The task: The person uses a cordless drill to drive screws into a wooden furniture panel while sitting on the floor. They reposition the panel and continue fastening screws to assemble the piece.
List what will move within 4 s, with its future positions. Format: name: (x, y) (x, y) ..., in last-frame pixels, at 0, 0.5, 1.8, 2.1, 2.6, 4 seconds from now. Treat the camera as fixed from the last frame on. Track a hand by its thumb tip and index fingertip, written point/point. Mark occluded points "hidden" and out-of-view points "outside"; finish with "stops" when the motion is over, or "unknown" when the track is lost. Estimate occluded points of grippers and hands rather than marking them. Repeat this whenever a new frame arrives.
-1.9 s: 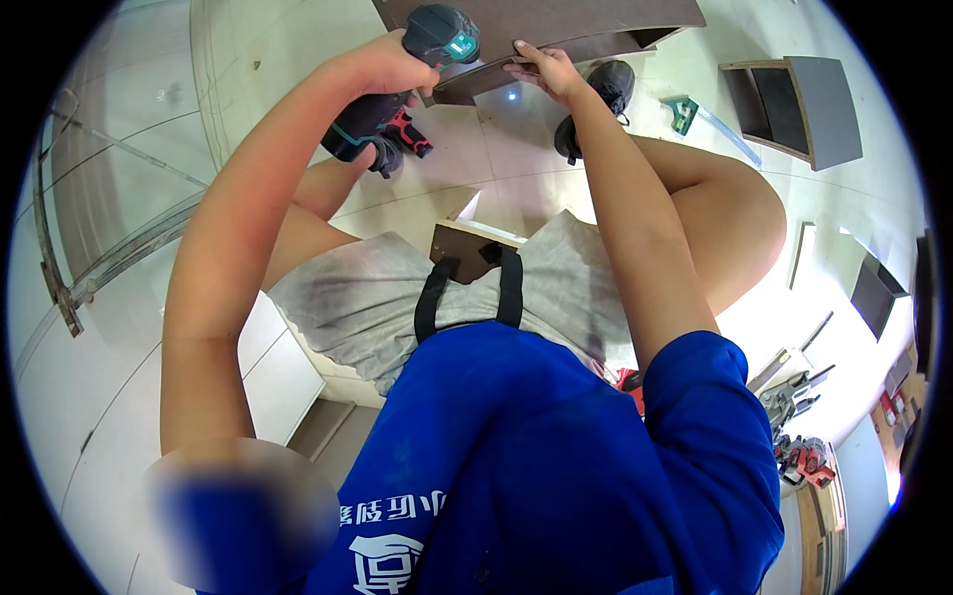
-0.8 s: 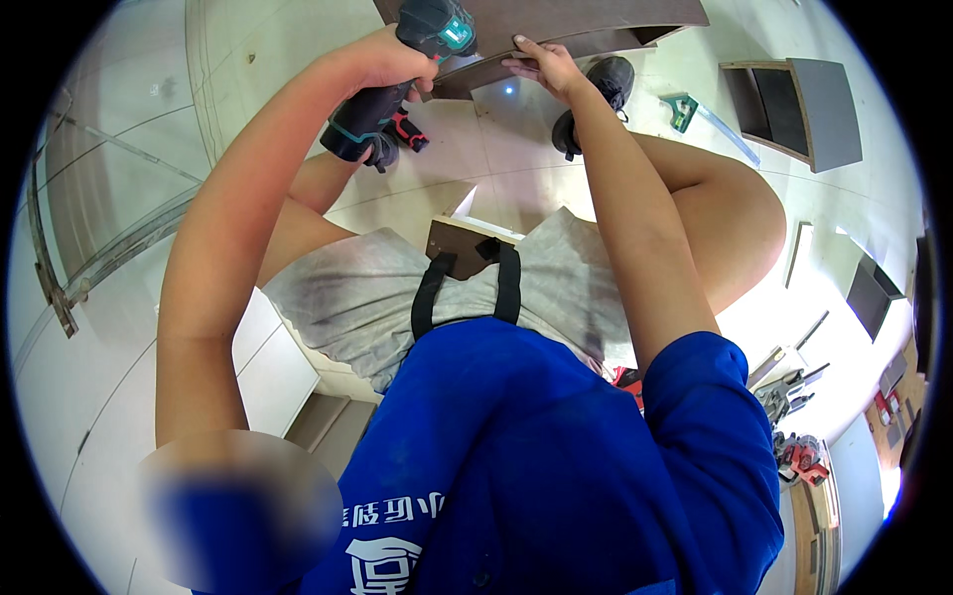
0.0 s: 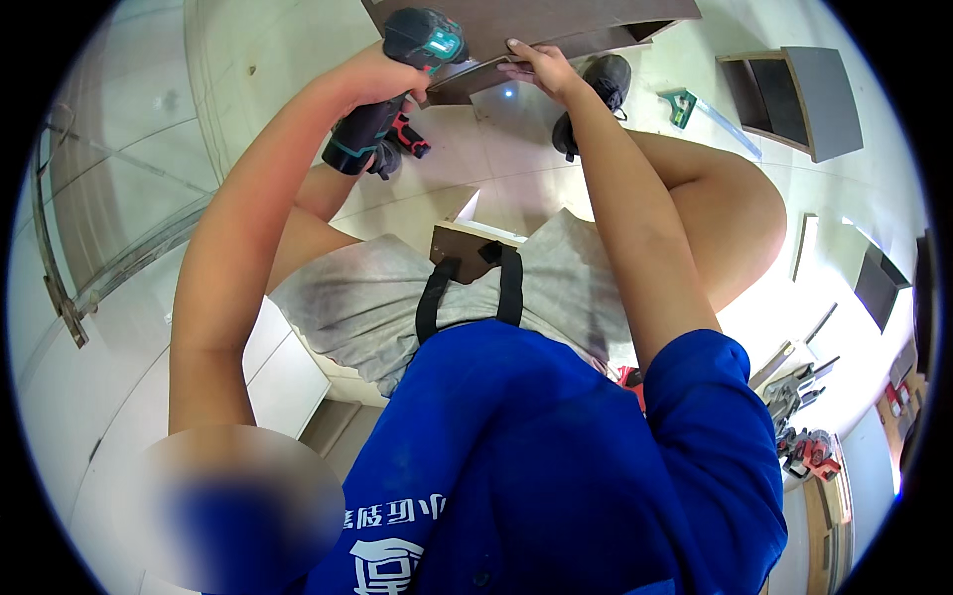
right hand: (508, 40)/(506, 52) (502, 62)/(500, 57) (516, 48)/(510, 51) (509, 43)/(509, 44) (490, 48)/(497, 54) (494, 48)/(490, 51)

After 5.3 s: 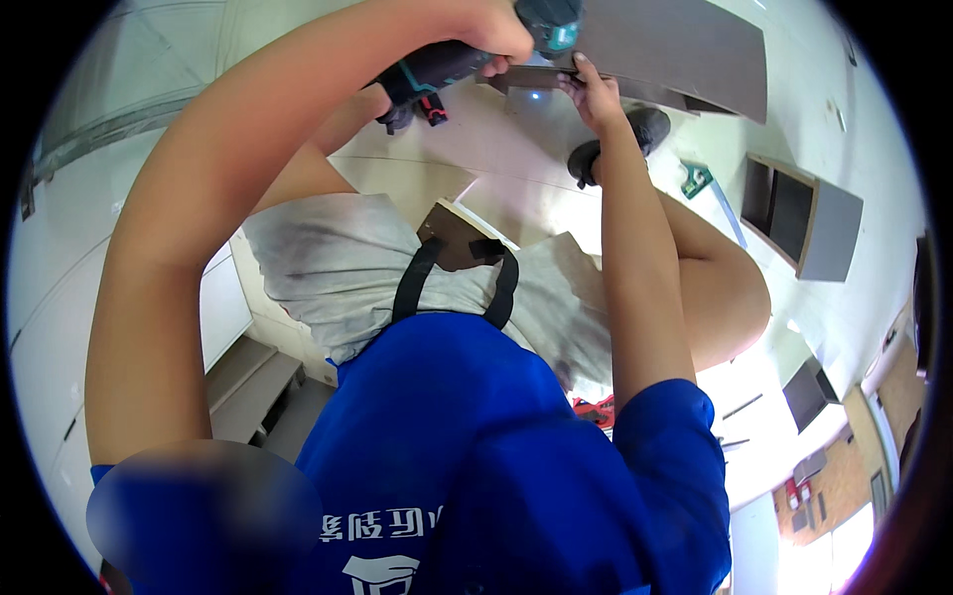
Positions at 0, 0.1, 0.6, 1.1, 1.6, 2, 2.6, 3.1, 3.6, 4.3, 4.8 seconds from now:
teal and black cordless drill: (538, 30) (541, 26) (534, 29) (507, 31) (517, 31) (518, 33) (521, 34) (522, 35) (518, 37) (517, 35) (513, 26)
left hand: (516, 59)/(512, 66) (515, 61)/(509, 67) (507, 63)/(502, 67) (499, 74)/(501, 67) stops

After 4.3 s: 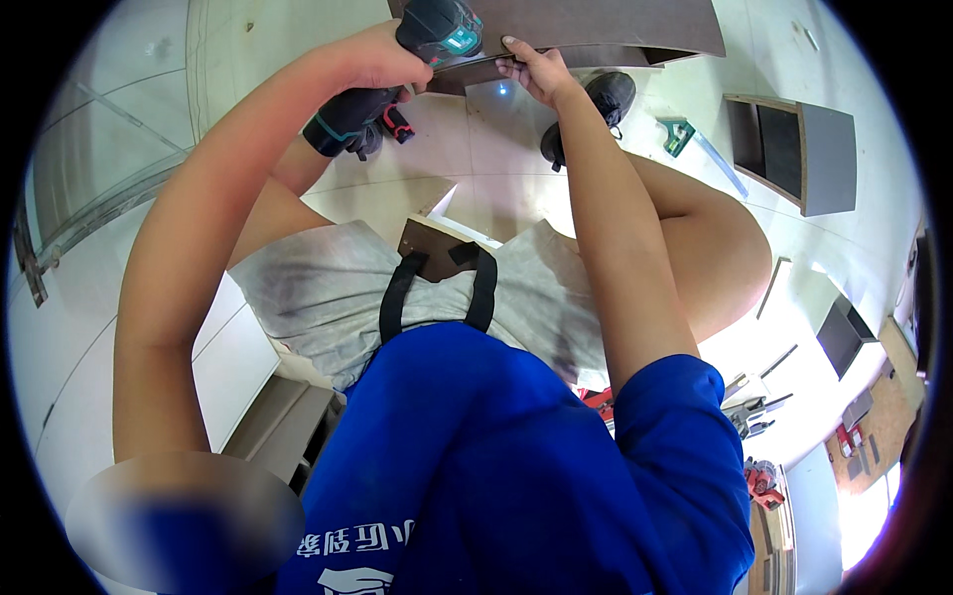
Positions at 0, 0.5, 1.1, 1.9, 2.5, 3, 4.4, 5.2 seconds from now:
teal and black cordless drill: (430, 39) (425, 31) (435, 32) (448, 28) (447, 24) (451, 28) (445, 32) (438, 25)
left hand: (425, 79)/(426, 74) (429, 81)/(429, 77) (428, 78)/(428, 67) (433, 70)/(435, 67) (436, 63)/(439, 59) (434, 62)/(442, 56) (422, 71)/(420, 69) (429, 60)/(439, 44)
right hand: (506, 40)/(503, 40) (507, 40)/(504, 42) (507, 39)/(504, 41) (526, 56)/(525, 50) (527, 60)/(505, 26) stops

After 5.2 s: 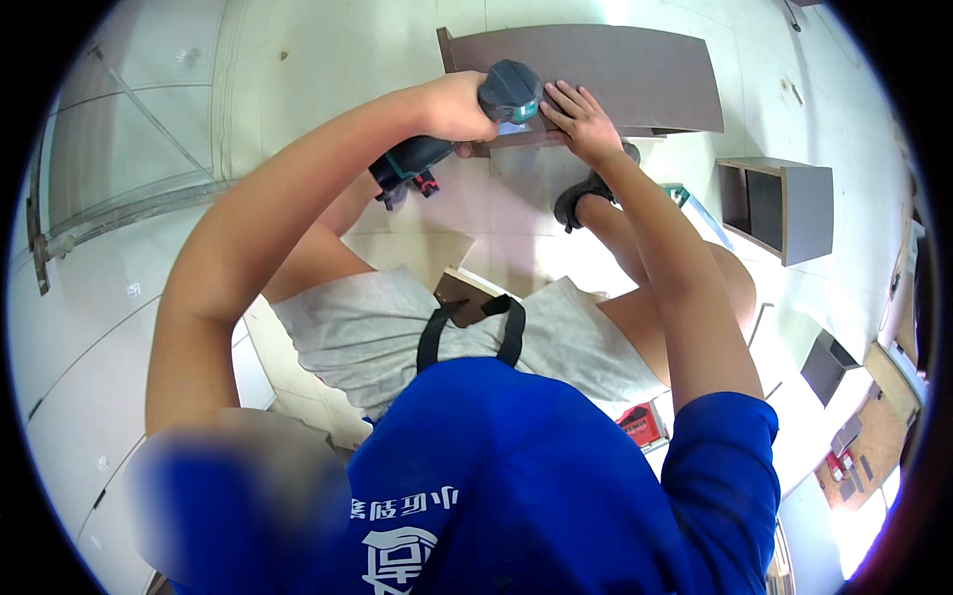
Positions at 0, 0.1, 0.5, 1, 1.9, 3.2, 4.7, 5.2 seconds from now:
teal and black cordless drill: (500, 98) (466, 74) (457, 166) (581, 189) (562, 165) (565, 158) (582, 154) (667, 164)
left hand: (492, 130)/(497, 115) (466, 112)/(482, 86) (471, 203)/(444, 134) (524, 268)/(533, 150) unknown
right hand: (556, 132)/(541, 102) (557, 133)/(544, 102) (507, 229)/(512, 151) (511, 241)/(546, 160) (557, 194)/(558, 160) (567, 189)/(558, 154) (579, 194)/(569, 173) (633, 200)/(621, 170)

